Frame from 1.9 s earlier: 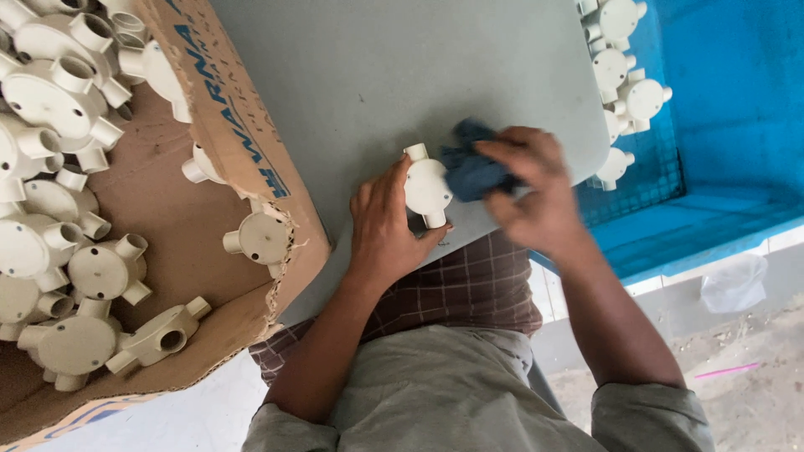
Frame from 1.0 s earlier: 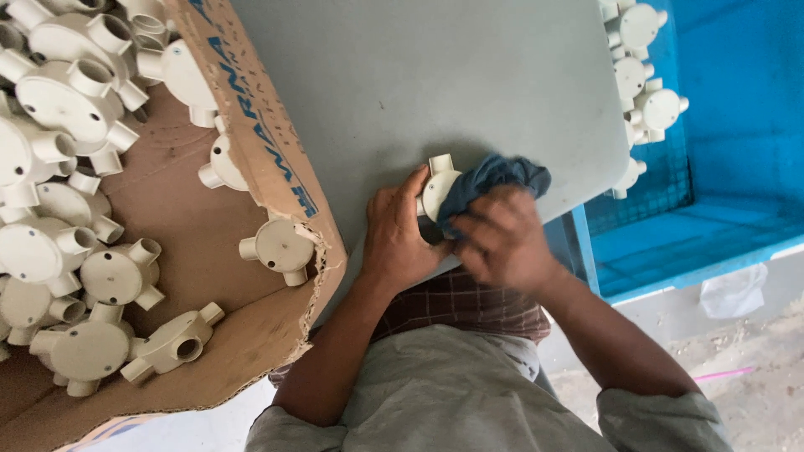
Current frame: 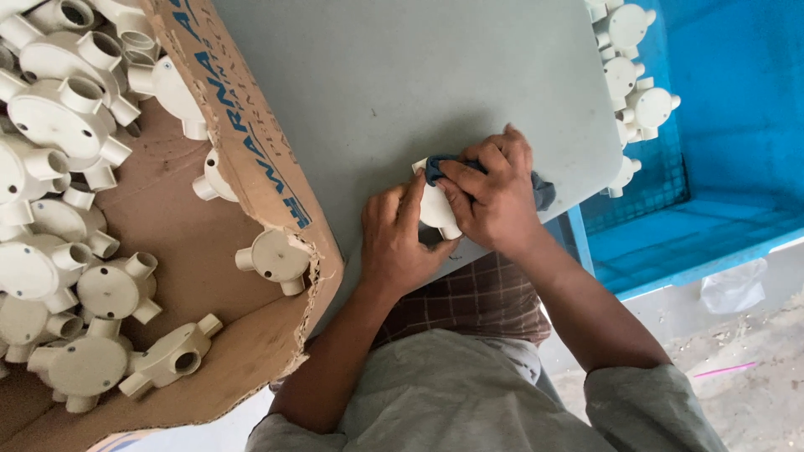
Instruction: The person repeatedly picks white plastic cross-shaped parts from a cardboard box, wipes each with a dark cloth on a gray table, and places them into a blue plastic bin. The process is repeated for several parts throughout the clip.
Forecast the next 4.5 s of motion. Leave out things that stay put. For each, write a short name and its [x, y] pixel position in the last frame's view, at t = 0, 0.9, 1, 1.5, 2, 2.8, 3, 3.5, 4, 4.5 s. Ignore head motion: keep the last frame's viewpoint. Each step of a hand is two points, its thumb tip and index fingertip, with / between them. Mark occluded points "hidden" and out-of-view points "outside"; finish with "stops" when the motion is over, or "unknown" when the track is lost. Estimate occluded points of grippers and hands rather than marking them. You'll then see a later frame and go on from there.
dark blue cloth: [484, 176] [485, 184] [488, 180] [507, 167] [513, 174] [505, 180] [502, 178] [519, 172] [525, 164] [522, 165]
white plastic cross-shaped junction box: [437, 202] [436, 193] [437, 191] [438, 191] [438, 193] [430, 194] [424, 195] [417, 193] stops
left hand: [452, 232]/[421, 170] [440, 231]/[405, 171] [444, 232]/[417, 171] [452, 227]/[433, 176] [455, 238]/[426, 178] [469, 232]/[437, 178] [459, 225]/[438, 180] [437, 220]/[427, 182] [437, 225]/[426, 182] [438, 227]/[420, 183]
right hand: [438, 179]/[441, 165] [443, 237]/[431, 235] [449, 237]/[437, 234] [474, 209]/[465, 198] [472, 203]/[472, 192] [479, 199]/[482, 182] [468, 188]/[467, 175] [478, 188]/[476, 179] [451, 198]/[441, 168] [442, 203]/[440, 170]

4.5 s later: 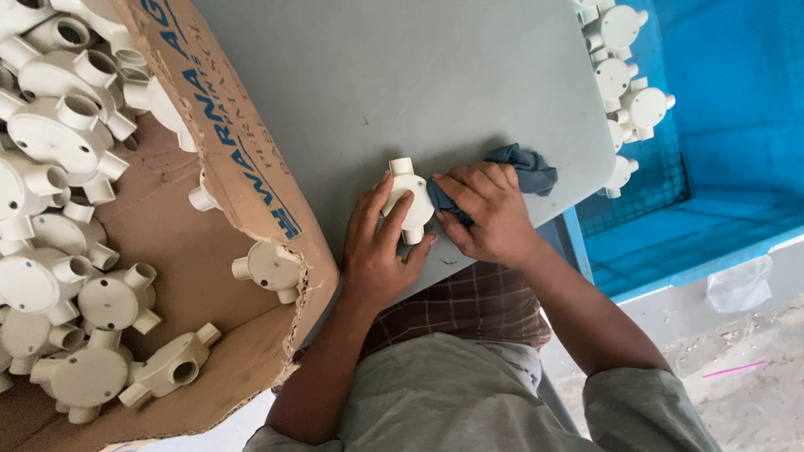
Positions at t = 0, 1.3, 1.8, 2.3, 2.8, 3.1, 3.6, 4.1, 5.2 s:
dark blue cloth: [513, 171] [499, 154] [497, 151] [503, 148] [504, 140] [506, 147] [491, 170] [482, 172] [502, 143]
left hand: [432, 233]/[413, 191] [444, 237]/[418, 203] [439, 237]/[420, 201] [433, 230]/[427, 206] [420, 225]/[420, 205] [419, 222]/[411, 193] [431, 217]/[411, 183] [417, 212]/[412, 185] [431, 225]/[401, 172]
right hand: [435, 210]/[432, 178] [441, 219]/[445, 222] [446, 209]/[449, 211] [440, 222]/[433, 216] [444, 200]/[441, 196] [439, 226]/[431, 215] [438, 204]/[432, 190] [476, 172]/[471, 168] [501, 168]/[504, 144]

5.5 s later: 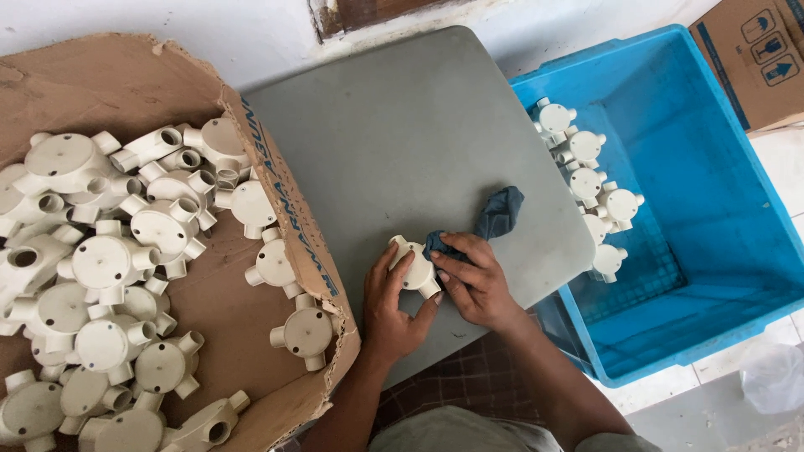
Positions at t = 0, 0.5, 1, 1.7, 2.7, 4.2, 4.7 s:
dark blue cloth: [487, 222] [485, 223] [470, 242] [477, 242] [491, 231] [448, 268] [452, 254]
left hand: [439, 296]/[414, 252] [442, 305]/[436, 273] [432, 302]/[428, 265] [448, 314]/[430, 257] [444, 304]/[424, 257] [415, 295]/[412, 259] [436, 308]/[404, 249]
right hand: [444, 272]/[432, 255] [443, 259]/[430, 248] [441, 247]/[438, 257] [461, 259]/[455, 236] [451, 271]/[447, 259] [432, 299]/[443, 251] [429, 267]/[428, 240]

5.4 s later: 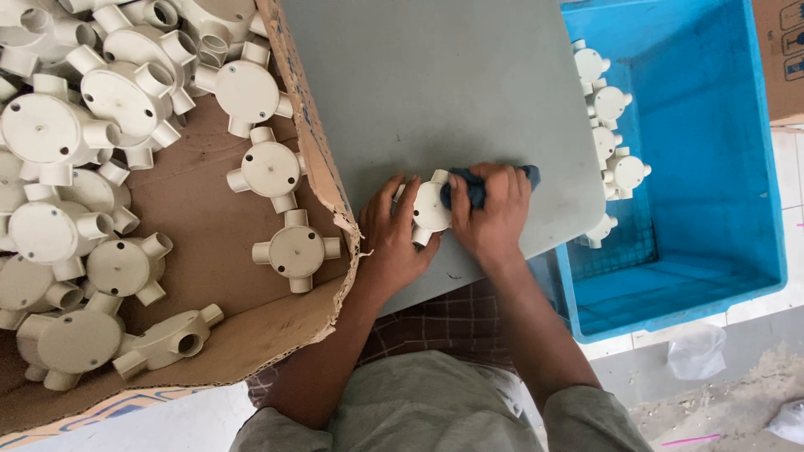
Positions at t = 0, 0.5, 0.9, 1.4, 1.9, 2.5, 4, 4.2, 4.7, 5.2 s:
dark blue cloth: [484, 185] [504, 184] [486, 198] [500, 188] [505, 180] [508, 168] [492, 177] stops
white plastic cross-shaped junction box: [432, 206] [445, 198] [438, 194] [430, 198] [428, 199] [430, 195] [720, 237] [682, 234] [627, 233] [614, 225]
left hand: [438, 236]/[418, 176] [443, 250]/[428, 183] [433, 237]/[413, 181] [436, 238]/[413, 185] [436, 239]/[412, 190] [450, 235]/[412, 181] [736, 275]/[796, 216] [701, 268]/[726, 224] [625, 261]/[646, 236] [605, 262]/[611, 245]
right hand: [455, 177]/[470, 170] [444, 195]/[444, 181] [428, 243]/[424, 209] [424, 224]/[415, 200] [422, 226]/[409, 204] [469, 193]/[469, 164] [733, 260]/[769, 257] [692, 257]/[709, 255] [639, 254]/[643, 251] [637, 245]/[641, 240]

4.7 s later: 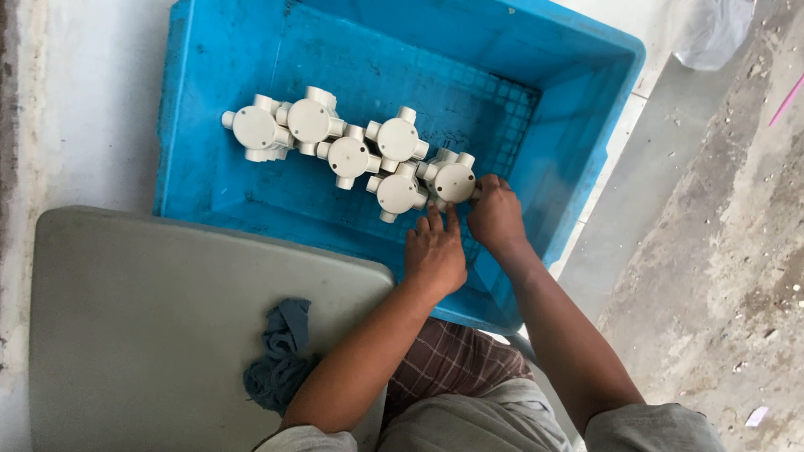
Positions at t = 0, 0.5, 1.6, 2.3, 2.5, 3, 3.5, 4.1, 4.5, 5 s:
left hand: [457, 256]/[452, 206] [456, 250]/[452, 213] [454, 241]/[448, 191] [430, 266]/[417, 194] [350, 359]/[337, 280] outside outside outside outside outside
right hand: [475, 201]/[479, 188] [463, 201]/[463, 189] [473, 191]/[470, 173] [435, 201]/[436, 181] [348, 266]/[337, 244] outside outside outside outside outside

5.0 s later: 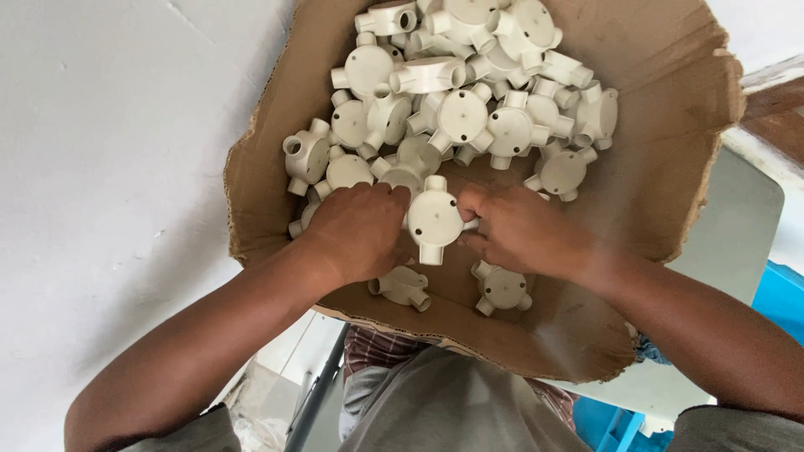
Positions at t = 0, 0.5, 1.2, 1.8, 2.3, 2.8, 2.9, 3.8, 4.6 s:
dark blue cloth: [648, 349] [648, 349] [648, 349] [678, 338] [667, 347] [658, 348] [659, 345] [666, 348] [658, 353]
white plastic cross-shaped junction box: [435, 218] [443, 228] [796, 415] [643, 345] [635, 336] [627, 328] [627, 327] [629, 327] [619, 320]
left hand: [409, 250]/[393, 213] [409, 238]/[406, 217] outside [624, 380]/[650, 325] [618, 367]/[646, 316] [611, 358]/[641, 312] [610, 357]/[640, 311] [611, 357]/[630, 316] [598, 340]/[624, 300]
right hand: [464, 233]/[471, 220] [479, 240]/[480, 220] [791, 439]/outside [646, 384]/[691, 345] [655, 356]/[688, 343] [638, 339]/[651, 326] [643, 330]/[662, 321] [639, 339]/[660, 323] [615, 351]/[632, 338]

